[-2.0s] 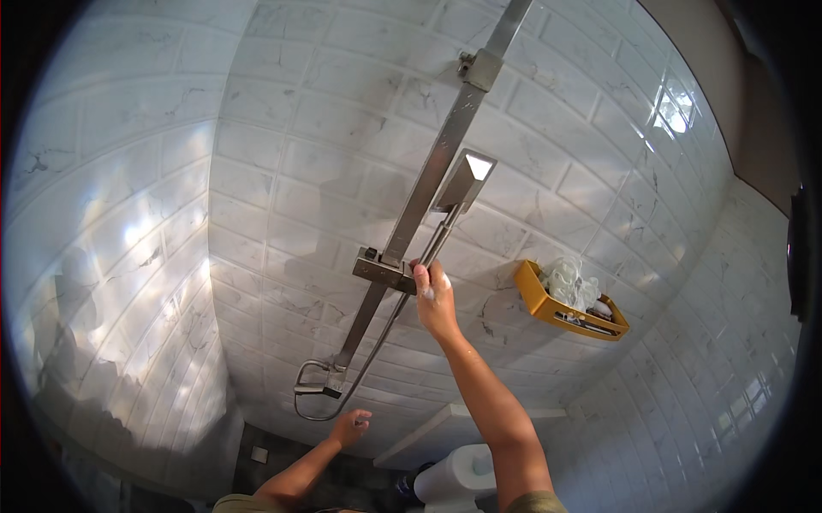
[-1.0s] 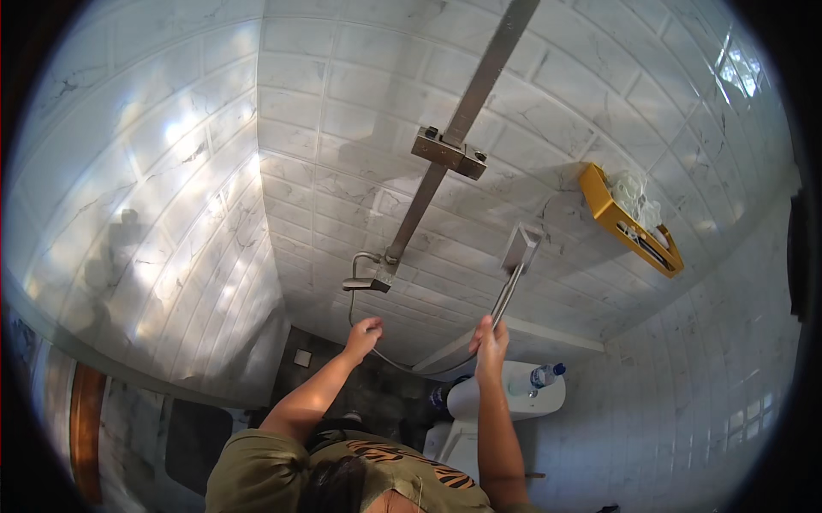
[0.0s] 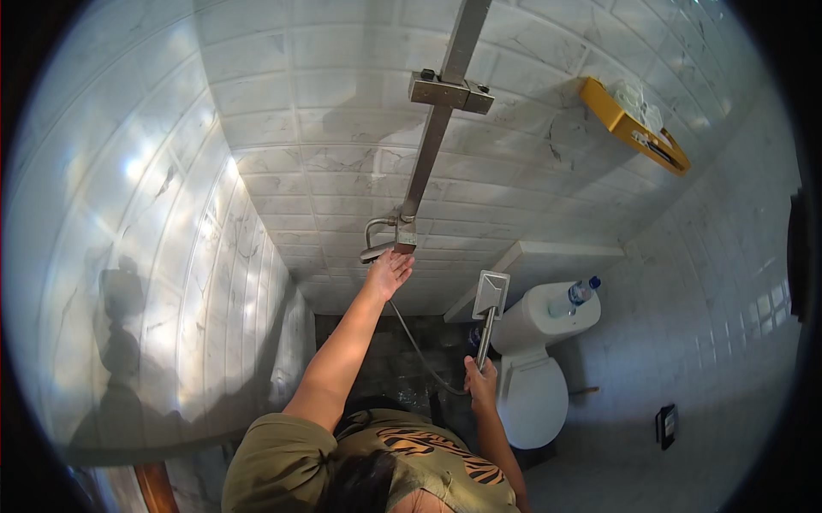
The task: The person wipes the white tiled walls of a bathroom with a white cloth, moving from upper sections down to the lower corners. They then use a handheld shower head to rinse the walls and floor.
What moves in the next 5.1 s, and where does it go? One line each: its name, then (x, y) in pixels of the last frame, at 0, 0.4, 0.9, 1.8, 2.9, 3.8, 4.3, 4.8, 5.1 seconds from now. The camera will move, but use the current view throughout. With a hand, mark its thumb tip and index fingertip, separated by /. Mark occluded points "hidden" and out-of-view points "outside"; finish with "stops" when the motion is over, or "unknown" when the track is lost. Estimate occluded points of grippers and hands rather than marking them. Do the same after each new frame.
chrome handheld shower head: (491, 301) (484, 337) (475, 359) (515, 353) (586, 271) hidden hidden hidden hidden
flexible metal shower hose: (425, 366) (390, 380) (397, 380) (396, 374) (407, 351) (515, 374) (511, 404) (520, 416) (526, 415)
left hand: (388, 248)/(401, 252) (396, 245)/(413, 245) (399, 238)/(416, 231) (403, 230)/(399, 236) (479, 339)/(485, 337) (494, 351)/(491, 345) (521, 388)/(515, 387) (529, 394)/(520, 396) (525, 394)/(521, 397)
right hand: (468, 357)/(472, 367) (449, 384)/(452, 392) (442, 402)/(445, 411) (478, 397)/(480, 406) (550, 330)/(547, 327) outside/(678, 508) outside unknown

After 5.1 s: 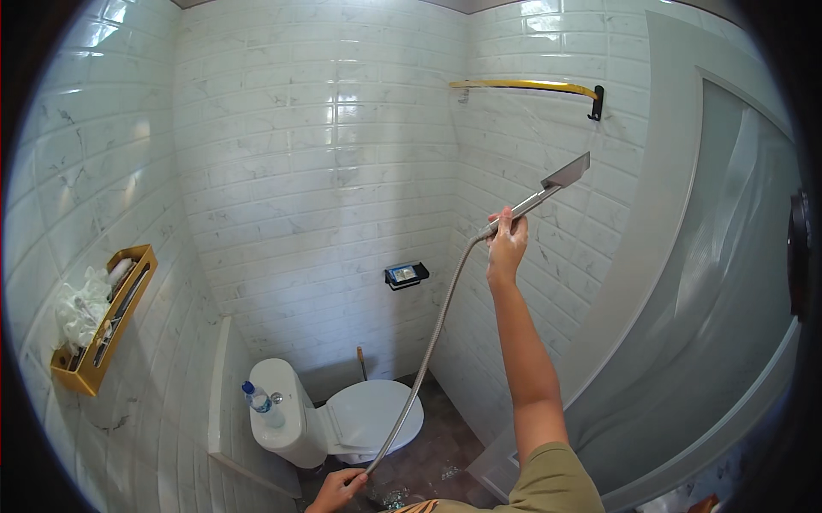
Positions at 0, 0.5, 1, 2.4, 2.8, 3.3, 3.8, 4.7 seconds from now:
chrome handheld shower head: (560, 178) (519, 165) (501, 191) (456, 307) (464, 325) (485, 326) (535, 314) (564, 230)
flexible metal shower hose: (389, 440) (385, 442) (388, 443) (409, 456) (414, 459) (417, 460) (421, 464) (442, 438)
left hand: (367, 477)/(370, 476) (366, 478)/(366, 476) (365, 476)/(366, 474) (377, 477)/(377, 476) (381, 478)/(380, 478) (383, 478)/(383, 477) (386, 484)/(387, 481) (404, 472)/(403, 476)
right hand: (507, 209)/(501, 214) (471, 210)/(468, 213) (465, 241)/(465, 242) (469, 340)/(475, 331) (480, 356)/(485, 346) (494, 362)/(500, 351) (513, 348)/(522, 342) (518, 264)/(518, 254)

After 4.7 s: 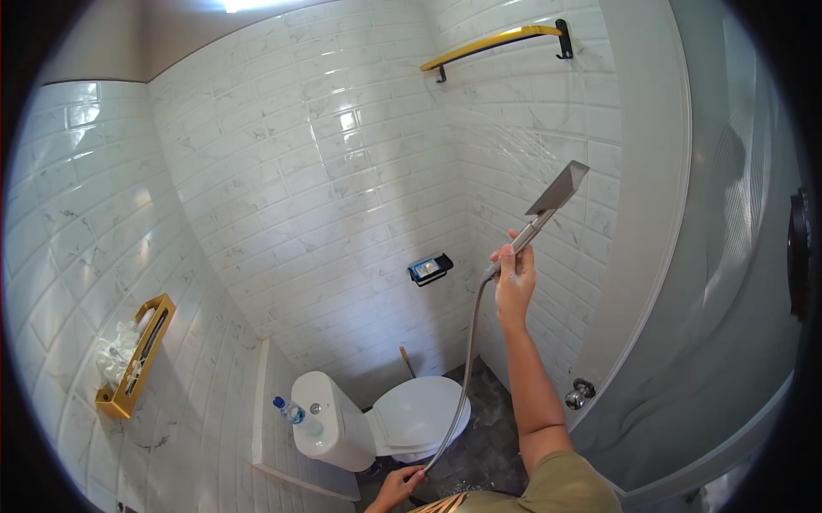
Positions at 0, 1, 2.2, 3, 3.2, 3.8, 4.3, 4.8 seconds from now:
chrome handheld shower head: (555, 196) (524, 214) (559, 320) (572, 254) (569, 217) (512, 209) (548, 286) (557, 303)
flexible metal shower hose: (446, 441) (449, 451) (465, 483) (465, 462) (462, 451) (456, 457) (469, 474) (465, 467)
left hand: (423, 473)/(424, 477) (429, 477)/(432, 472) (436, 500)/(441, 495) (441, 494)/(441, 486) (440, 489)/(440, 480) (440, 490)/(441, 481) (451, 499)/(451, 491) (440, 488)/(440, 483)
right hand: (506, 246)/(508, 234) (495, 271)/(499, 260) (546, 367)/(557, 360) (534, 298)/(540, 286) (522, 265)/(527, 251) (486, 271)/(489, 257) (531, 333)/(537, 324) (548, 348)/(556, 341)

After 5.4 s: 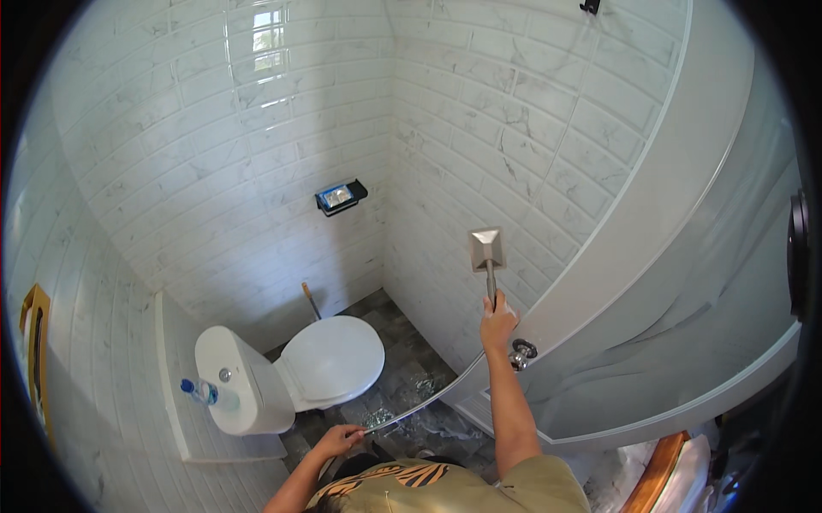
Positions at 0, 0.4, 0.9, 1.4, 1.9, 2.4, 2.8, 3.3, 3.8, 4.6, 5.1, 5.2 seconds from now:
chrome handheld shower head: (487, 253) (541, 245) (608, 242) (628, 231) (587, 155) (574, 161) (571, 215) (523, 262) (503, 299) (497, 328) (494, 340) (491, 340)
flexible metal shower hose: (392, 421) (385, 403) (400, 394) (398, 384) (391, 375) (394, 377) (408, 388) (410, 397) (415, 405) (413, 416) (418, 423) (420, 424)
left hand: (363, 435)/(365, 431) (360, 427)/(363, 419) (378, 419)/(384, 413) (381, 411)/(386, 407) (379, 405)/(383, 400) (383, 406)/(386, 398) (389, 412)/(392, 407) (391, 416)/(392, 414) (396, 419)/(397, 418) (398, 426)/(397, 424) (403, 434)/(400, 431) (404, 436)/(401, 433)
right hand: (488, 301)/(497, 293) (505, 289)/(518, 285) (542, 268)/(555, 261) (545, 233)/(554, 225) (503, 189)/(513, 182) (510, 203)/(519, 200) (523, 253)/(533, 250) (500, 304)/(512, 298) (493, 341)/(503, 335) (489, 370)/(498, 365) (486, 379)/(495, 373) (485, 379)/(493, 373)

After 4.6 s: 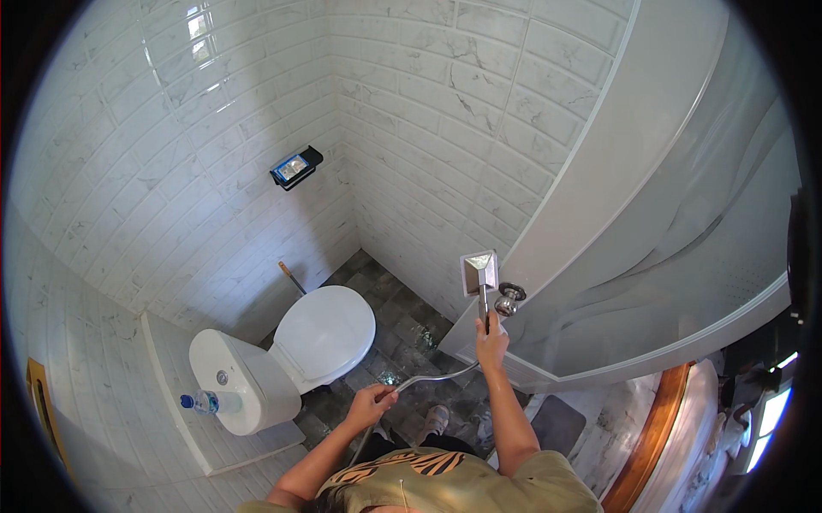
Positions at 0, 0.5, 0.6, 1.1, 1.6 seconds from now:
chrome handheld shower head: (480, 276) (479, 287) (477, 289) (476, 286) (477, 307)
flexible metal shower hose: (408, 382) (415, 388) (418, 388) (421, 395) (399, 397)
left hand: (396, 396)/(395, 393) (403, 402)/(400, 399) (404, 404)/(401, 400) (407, 412)/(403, 409) (386, 416)/(384, 411)
right hand: (478, 321)/(488, 315) (478, 330)/(486, 322) (476, 331)/(484, 323) (476, 329)/(485, 321) (466, 351)/(477, 346)

